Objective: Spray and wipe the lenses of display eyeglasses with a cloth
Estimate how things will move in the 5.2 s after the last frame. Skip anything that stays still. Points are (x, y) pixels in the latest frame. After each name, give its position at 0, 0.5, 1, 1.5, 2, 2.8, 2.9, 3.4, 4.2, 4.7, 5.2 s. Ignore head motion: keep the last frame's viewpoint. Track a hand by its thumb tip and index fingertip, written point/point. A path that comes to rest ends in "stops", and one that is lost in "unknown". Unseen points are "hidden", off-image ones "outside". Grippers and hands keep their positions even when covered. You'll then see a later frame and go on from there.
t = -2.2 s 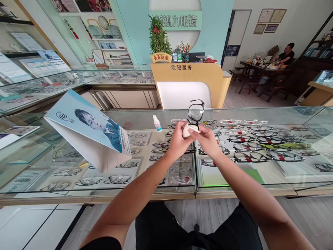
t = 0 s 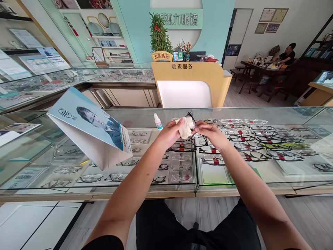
black-framed eyeglasses: (193, 126) (193, 128) (193, 128) (192, 128) (193, 128) (190, 129) (192, 129) (192, 129) (192, 129) (188, 128) (199, 120)
cream cleaning cloth: (186, 127) (186, 127) (185, 128) (183, 128) (185, 126) (182, 128) (184, 128) (184, 126) (184, 127) (182, 129) (176, 121)
left hand: (185, 119)/(189, 123) (191, 129)/(190, 126) (194, 126)/(189, 126) (186, 118)/(189, 124) (194, 130)/(190, 121) (184, 117)/(186, 124) (184, 117)/(187, 123) (192, 131)/(188, 120) (185, 121)/(185, 121) (189, 121)/(183, 126) (175, 112)/(178, 115)
right hand: (194, 130)/(192, 132) (195, 128)/(193, 132) (192, 131)/(191, 137) (190, 131)/(189, 137) (193, 130)/(190, 134) (189, 135)/(188, 139) (190, 133)/(189, 138) (192, 130)/(192, 135) (193, 129)/(192, 137) (189, 133)/(187, 140) (203, 121)/(200, 128)

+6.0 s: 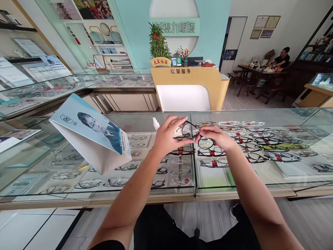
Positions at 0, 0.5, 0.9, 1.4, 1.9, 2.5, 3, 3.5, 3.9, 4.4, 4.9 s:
black-framed eyeglasses: (198, 136) (196, 130) (190, 79) (183, 76) (192, 77) (195, 78) (188, 76) (187, 76) (190, 78) (192, 80) (193, 79)
cream cleaning cloth: (177, 131) (174, 131) (149, 91) (144, 93) (153, 97) (159, 100) (150, 92) (148, 91) (150, 93) (153, 97) (155, 97)
left hand: (192, 140)/(187, 118) (191, 135)/(183, 114) (184, 93)/(150, 51) (180, 90)/(141, 58) (182, 94)/(153, 58) (184, 96)/(161, 61) (174, 92)/(154, 59) (173, 93)/(153, 63) (175, 93)/(153, 65) (179, 95)/(157, 63) (179, 94)/(157, 63)
right hand: (197, 134)/(198, 141) (206, 119)/(203, 123) (239, 72)/(241, 66) (203, 97)/(217, 57) (207, 94)/(223, 58) (208, 93)/(221, 59) (209, 92)/(217, 54) (209, 93)/(216, 56) (206, 95)/(217, 58) (204, 96)/(215, 65) (205, 95)/(216, 64)

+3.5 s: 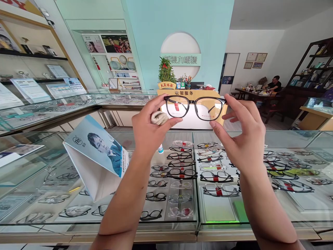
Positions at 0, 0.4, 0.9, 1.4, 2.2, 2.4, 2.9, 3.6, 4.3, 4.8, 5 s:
black-framed eyeglasses: (194, 107) (197, 108) (198, 109) (199, 109) (199, 110) (198, 108) (191, 105) (199, 109) (197, 108) (199, 110) (201, 111)
cream cleaning cloth: (159, 117) (161, 120) (164, 124) (165, 124) (166, 125) (164, 122) (162, 118) (172, 126) (165, 120) (168, 124) (169, 125)
left hand: (181, 119)/(166, 95) (183, 119)/(166, 97) (187, 122)/(170, 98) (186, 121)/(170, 97) (189, 122)/(172, 97) (186, 120)/(168, 96) (182, 116)/(167, 92) (191, 120)/(171, 98) (185, 118)/(167, 94) (189, 119)/(169, 97) (192, 123)/(170, 98)
right hand: (215, 122)/(220, 94) (211, 122)/(221, 94) (209, 123)/(218, 97) (210, 122)/(219, 97) (209, 123)/(219, 96) (211, 122)/(219, 95) (211, 122)/(216, 94) (217, 114)/(219, 95) (233, 110)/(227, 102) (233, 106)/(227, 103) (233, 105)/(227, 104)

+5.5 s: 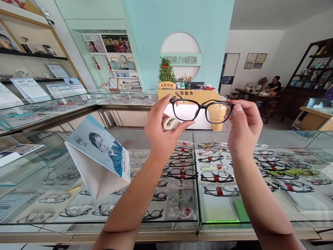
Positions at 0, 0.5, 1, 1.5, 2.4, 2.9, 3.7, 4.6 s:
black-framed eyeglasses: (202, 110) (204, 112) (204, 112) (207, 120) (205, 125) (200, 130) (195, 148) (191, 153)
cream cleaning cloth: (170, 124) (172, 121) (174, 121) (181, 126) (177, 126) (141, 176) stops
left hand: (191, 120)/(170, 96) (194, 122)/(175, 99) (195, 122)/(178, 99) (199, 130)/(191, 106) (197, 131)/(187, 104) (162, 157)/(161, 155) (193, 151)/(191, 147) (193, 157)/(189, 153)
right hand: (236, 106)/(231, 104) (237, 106)/(229, 106) (234, 106)/(225, 104) (210, 121)/(208, 121) (208, 124)/(207, 127) (199, 130)/(199, 132) (198, 152)/(195, 151) (193, 155)/(192, 157)

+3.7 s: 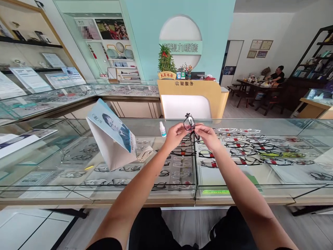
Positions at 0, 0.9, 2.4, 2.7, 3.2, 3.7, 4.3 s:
black-framed eyeglasses: (191, 128) (188, 132) (187, 130) (185, 130) (184, 159) (183, 165) (183, 165)
left hand: (190, 131)/(189, 129) (190, 137)/(187, 134) (188, 134)/(188, 136) (186, 131)/(182, 135) (182, 161)/(180, 160) (183, 167)/(181, 166) (192, 141)/(191, 141)
right hand: (194, 130)/(192, 131) (190, 133)/(190, 136) (188, 134)/(186, 134) (189, 133)/(187, 133) (210, 122)/(207, 126) (200, 142)/(200, 129) (193, 143)/(194, 134)

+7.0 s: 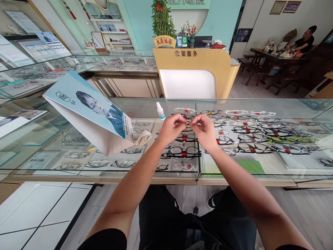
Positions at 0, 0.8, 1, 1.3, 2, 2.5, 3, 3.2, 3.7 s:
dark thin-rimmed eyeglasses: (185, 138) (186, 138) (186, 138) (187, 135) (186, 115) (186, 115) (184, 114) (186, 116) (191, 119)
left hand: (186, 125)/(185, 125) (184, 137)/(184, 137) (184, 138)/(184, 138) (186, 136)/(184, 137) (186, 117)/(182, 119) (186, 117)/(182, 119) (184, 115)/(181, 117) (186, 116)/(182, 118) (194, 122)/(187, 123)
right hand: (191, 124)/(194, 123) (203, 114)/(204, 117) (203, 114)/(204, 117) (207, 113)/(207, 115) (191, 123)/(197, 120) (186, 124)/(189, 124) (202, 114)/(203, 115) (210, 109)/(215, 107) (193, 117)/(202, 107)

